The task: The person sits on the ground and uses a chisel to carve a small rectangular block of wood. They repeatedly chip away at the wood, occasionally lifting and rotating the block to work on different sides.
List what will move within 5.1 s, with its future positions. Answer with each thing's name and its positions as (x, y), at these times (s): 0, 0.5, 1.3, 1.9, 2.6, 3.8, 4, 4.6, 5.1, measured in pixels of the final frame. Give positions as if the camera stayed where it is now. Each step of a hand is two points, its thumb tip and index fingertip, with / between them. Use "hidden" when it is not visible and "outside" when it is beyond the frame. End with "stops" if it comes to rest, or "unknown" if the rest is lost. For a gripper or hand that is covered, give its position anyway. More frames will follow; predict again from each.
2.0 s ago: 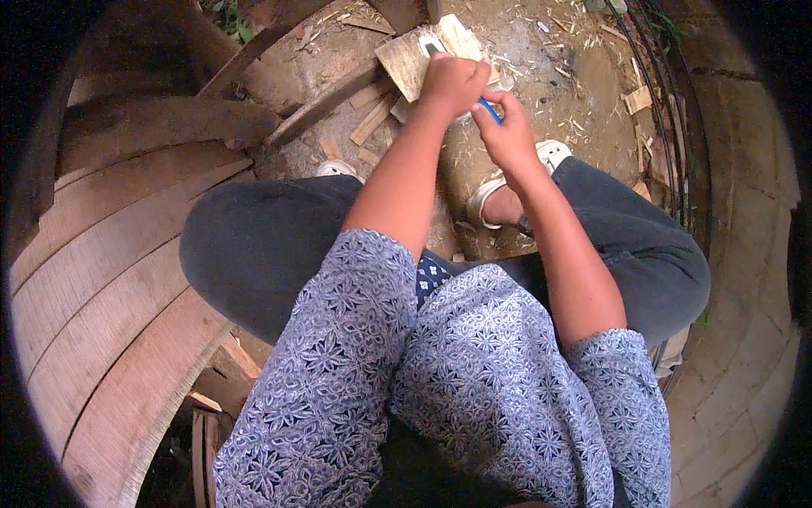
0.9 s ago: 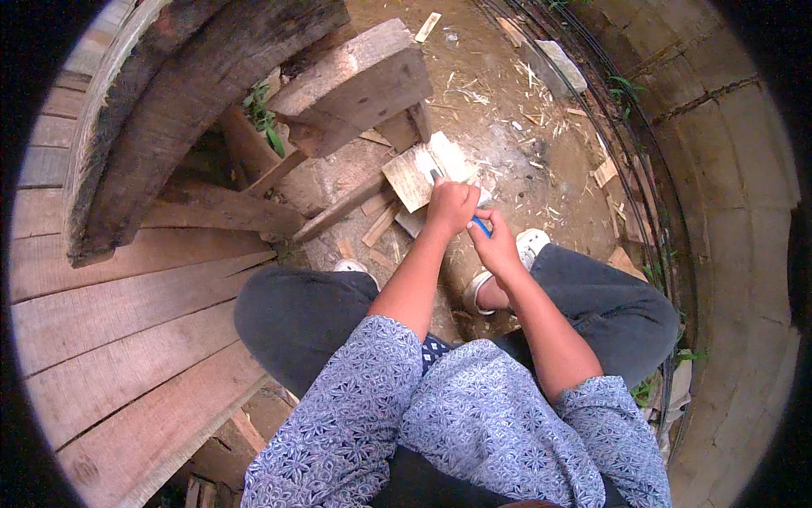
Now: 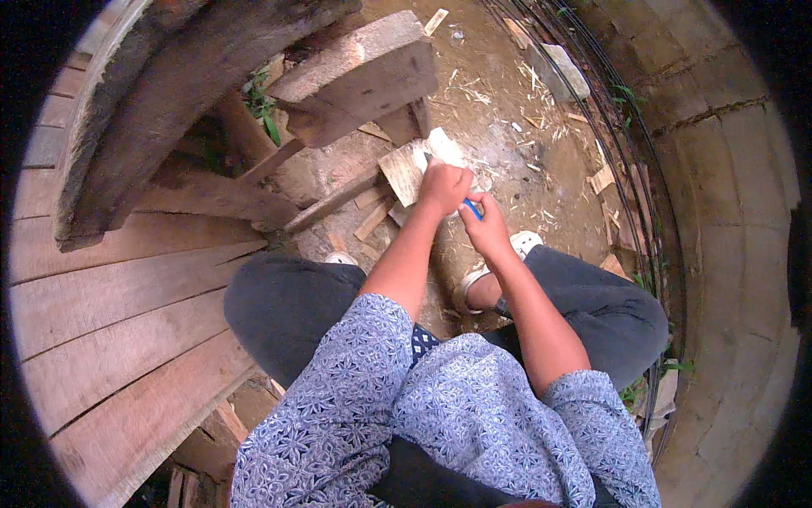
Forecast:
blue-handled chisel: (457, 189) (460, 192) (453, 182) (513, 172) (472, 183) stops
small notched wooden block: (424, 165) (424, 165) (424, 165) (432, 165) (439, 184) stops
left hand: (474, 170)/(463, 184) (473, 171)/(464, 185) (467, 160)/(456, 177) (430, 186)/(384, 156) (440, 165)/(428, 161) (436, 168)/(427, 159) (440, 178)/(432, 164) (434, 171)/(430, 164) (415, 149)/(414, 151)
right hand: (462, 206)/(467, 200) (462, 207)/(466, 201) (456, 196)/(461, 190) (506, 183)/(496, 195) (467, 196)/(464, 203) (461, 197)/(461, 204) stops

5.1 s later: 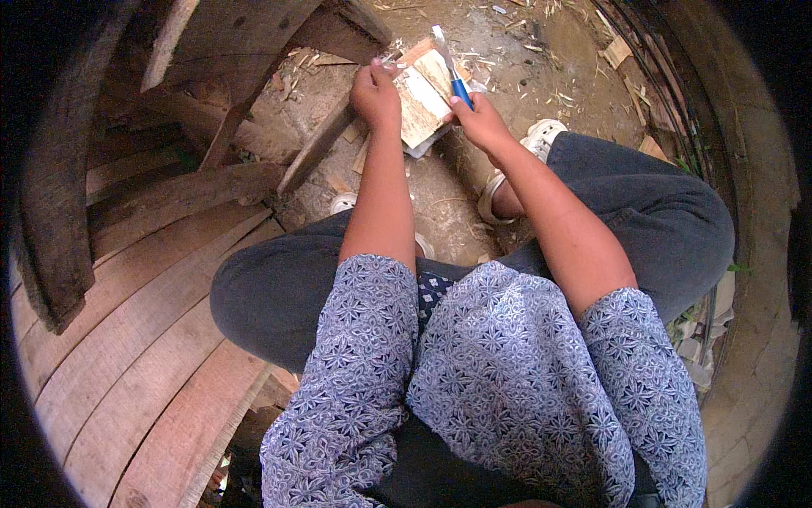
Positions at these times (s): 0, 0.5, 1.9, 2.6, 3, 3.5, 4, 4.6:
blue-handled chisel: (455, 79) (456, 78) (453, 80) (462, 87) (469, 115) (461, 126) (454, 119) (455, 113)
left hand: (382, 63)/(383, 66) (411, 83)/(400, 79) (408, 78)/(398, 74) (388, 74)/(382, 68) (490, 88)/(476, 103) (483, 94)/(473, 109) (471, 84)/(463, 104) (468, 77)/(462, 98)
right hand: (451, 98)/(456, 103) (450, 98)/(453, 104) (446, 96)/(449, 107) (456, 104)/(461, 112) (474, 136)/(473, 125) (468, 146)/(469, 134) (461, 136)/(462, 127) (461, 130)/(458, 120)

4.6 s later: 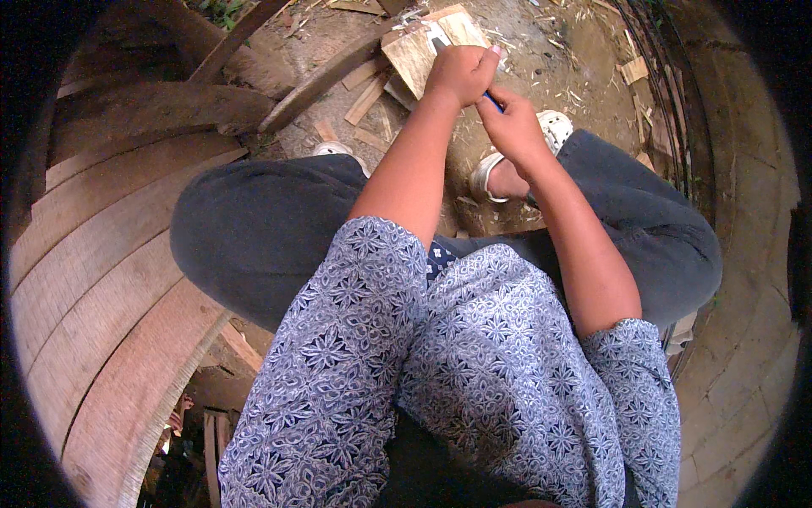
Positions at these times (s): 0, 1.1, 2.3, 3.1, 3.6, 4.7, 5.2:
blue-handled chisel: (475, 80) (477, 80) (481, 78) (508, 60) (506, 61) (485, 80) (484, 76)
left hand: (498, 50)/(483, 69) (500, 49)/(486, 70) (502, 49)/(492, 65) (450, 11)/(446, 0) (450, 9)/outside (463, 86)/(421, 44) (442, 73)/(400, 29)
right hand: (479, 97)/(475, 88) (483, 98)/(480, 88) (491, 97)/(485, 86) (517, 94)/(517, 77) (513, 94)/(514, 78) (490, 103)/(492, 86) (490, 92)/(488, 81)

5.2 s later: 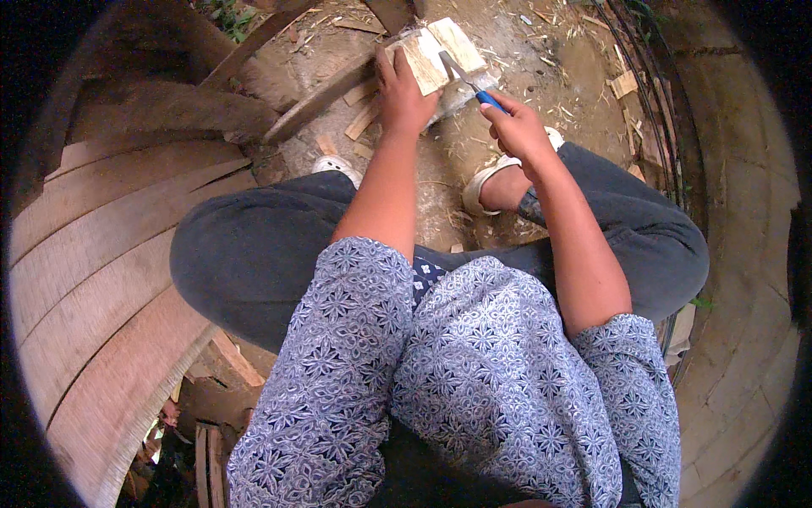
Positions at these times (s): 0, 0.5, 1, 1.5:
blue-handled chisel: (477, 91) (476, 91) (474, 107) (475, 109)
left hand: (438, 90)/(399, 47) (434, 88)/(385, 46) (485, 116)/(485, 100) (485, 114)/(484, 108)
right hand: (483, 106)/(481, 97) (485, 103)/(481, 87) (486, 124)/(481, 109) (484, 125)/(482, 108)

